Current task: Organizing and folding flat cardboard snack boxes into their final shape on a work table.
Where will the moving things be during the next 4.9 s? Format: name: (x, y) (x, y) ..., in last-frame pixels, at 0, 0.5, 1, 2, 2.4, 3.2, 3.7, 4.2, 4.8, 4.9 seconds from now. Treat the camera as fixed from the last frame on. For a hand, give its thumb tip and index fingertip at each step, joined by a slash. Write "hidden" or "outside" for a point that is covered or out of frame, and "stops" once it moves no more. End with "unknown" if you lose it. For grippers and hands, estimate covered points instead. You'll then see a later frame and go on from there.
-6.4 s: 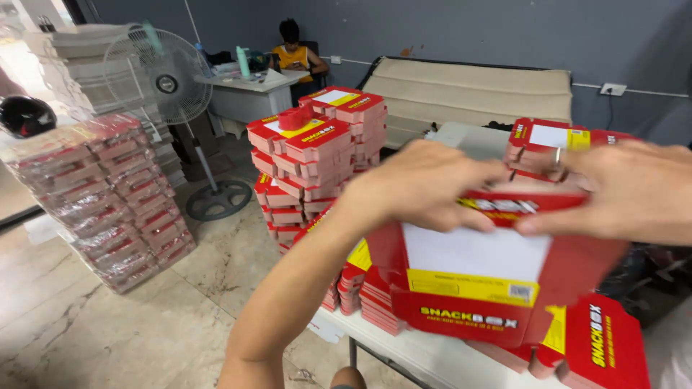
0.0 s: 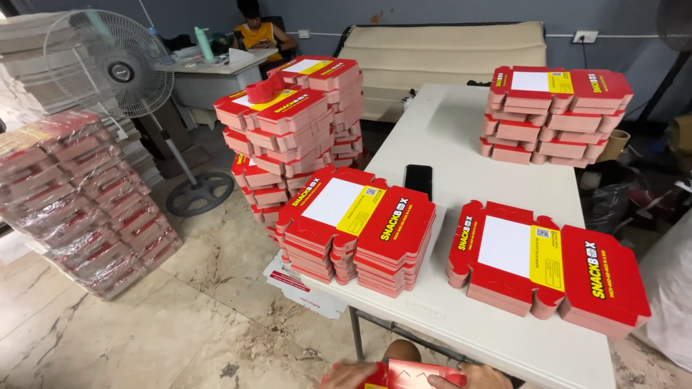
bundle of flat red snack boxes: (400, 377) outside (370, 385) (336, 379) outside outside (384, 387) outside outside outside
right hand: (426, 377)/(457, 386) (427, 388)/(442, 386) (399, 384)/(413, 376) (413, 381)/(429, 384) outside outside (398, 386)/outside outside/(413, 385) outside outside

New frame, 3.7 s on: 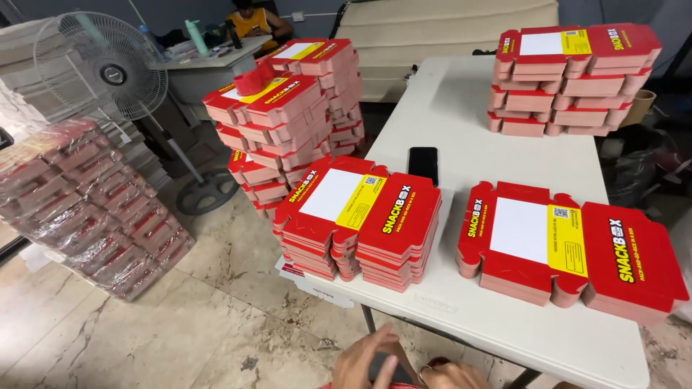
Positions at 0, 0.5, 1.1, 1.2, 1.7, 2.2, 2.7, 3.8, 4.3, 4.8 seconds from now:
bundle of flat red snack boxes: (398, 386) outside outside outside outside outside outside outside stops
left hand: (392, 357)/(392, 321) (421, 388)/(406, 350) (380, 363)/(388, 372) (372, 358)/(384, 375) (350, 365)/outside (342, 373)/outside (343, 374)/outside stops
right hand: (413, 385)/outside outside/(428, 386) outside outside outside outside outside outside outside outside

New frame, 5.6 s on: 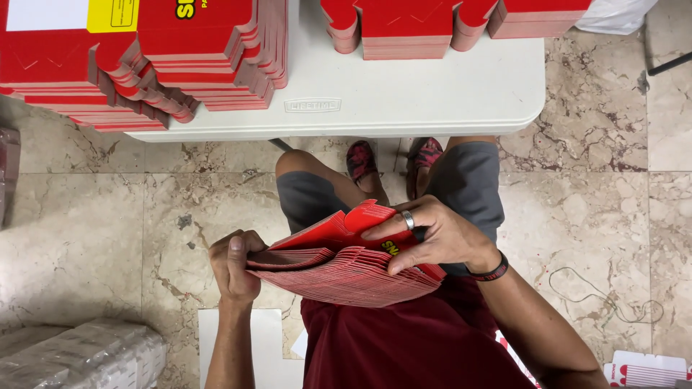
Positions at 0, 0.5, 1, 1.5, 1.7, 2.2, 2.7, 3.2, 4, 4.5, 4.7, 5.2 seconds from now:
bundle of flat red snack boxes: (344, 263) (342, 262) (339, 261) (337, 261) (335, 261) (331, 257) (328, 257) (327, 258) (324, 258) (319, 261) stops
left hand: (235, 239)/(262, 265) (238, 232)/(263, 259) (238, 229)/(264, 256) (238, 229)/(264, 256) (239, 228)/(267, 253) (240, 227)/(268, 248) (241, 227)/(269, 247) (244, 229)/(271, 247) (245, 229)/(273, 247) stops
right hand: (387, 272)/(366, 235) (386, 259)/(360, 234) (376, 236)/(356, 219) (375, 263)/(357, 230) (370, 233)/(355, 212) (368, 267)/(351, 226) (366, 233)/(343, 232) (361, 266)/(341, 226) (355, 270)/(337, 227) (359, 250)/(329, 231) (346, 270)/(331, 228) (348, 234)/(329, 224)

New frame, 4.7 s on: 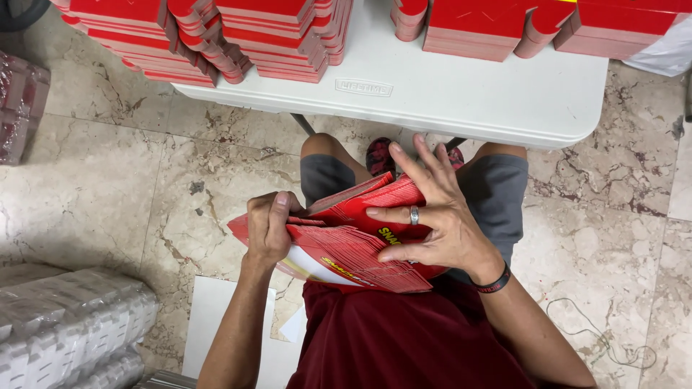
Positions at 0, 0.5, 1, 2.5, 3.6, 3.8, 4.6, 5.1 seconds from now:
bundle of flat red snack boxes: (348, 242) (347, 242) (342, 244) (332, 248) (332, 248) (335, 247) (335, 249) (334, 254)
left hand: (282, 195)/(301, 220) (284, 194)/(298, 220) (284, 195)/(298, 222) (290, 196)/(305, 218) (300, 197)/(300, 222) (299, 197)/(306, 220) (299, 196)/(304, 220) (307, 201)/(305, 227)
right hand: (376, 254)/(370, 210) (383, 219)/(370, 206) (370, 248)/(362, 211) (372, 231)/(347, 223) (365, 245)/(351, 221) (360, 251)/(353, 218) (363, 239)/(343, 230) (361, 255)/(358, 195)

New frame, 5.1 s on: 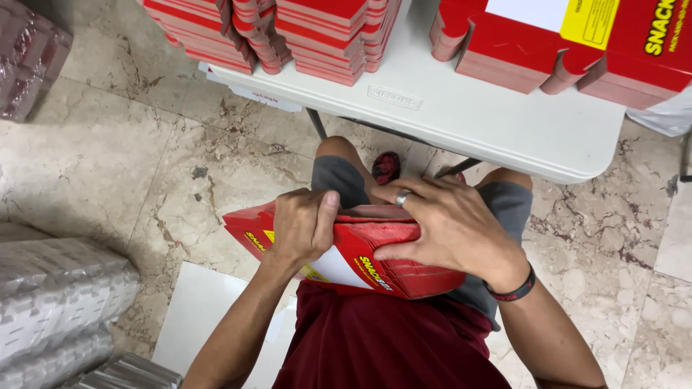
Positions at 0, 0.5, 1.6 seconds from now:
bundle of flat red snack boxes: (348, 251) (345, 262) (352, 201)
left hand: (329, 195)/(321, 221) (351, 227)/(340, 223) outside
right hand: (374, 255)/(380, 197) (375, 261)/(394, 220) (409, 213)/(412, 206)

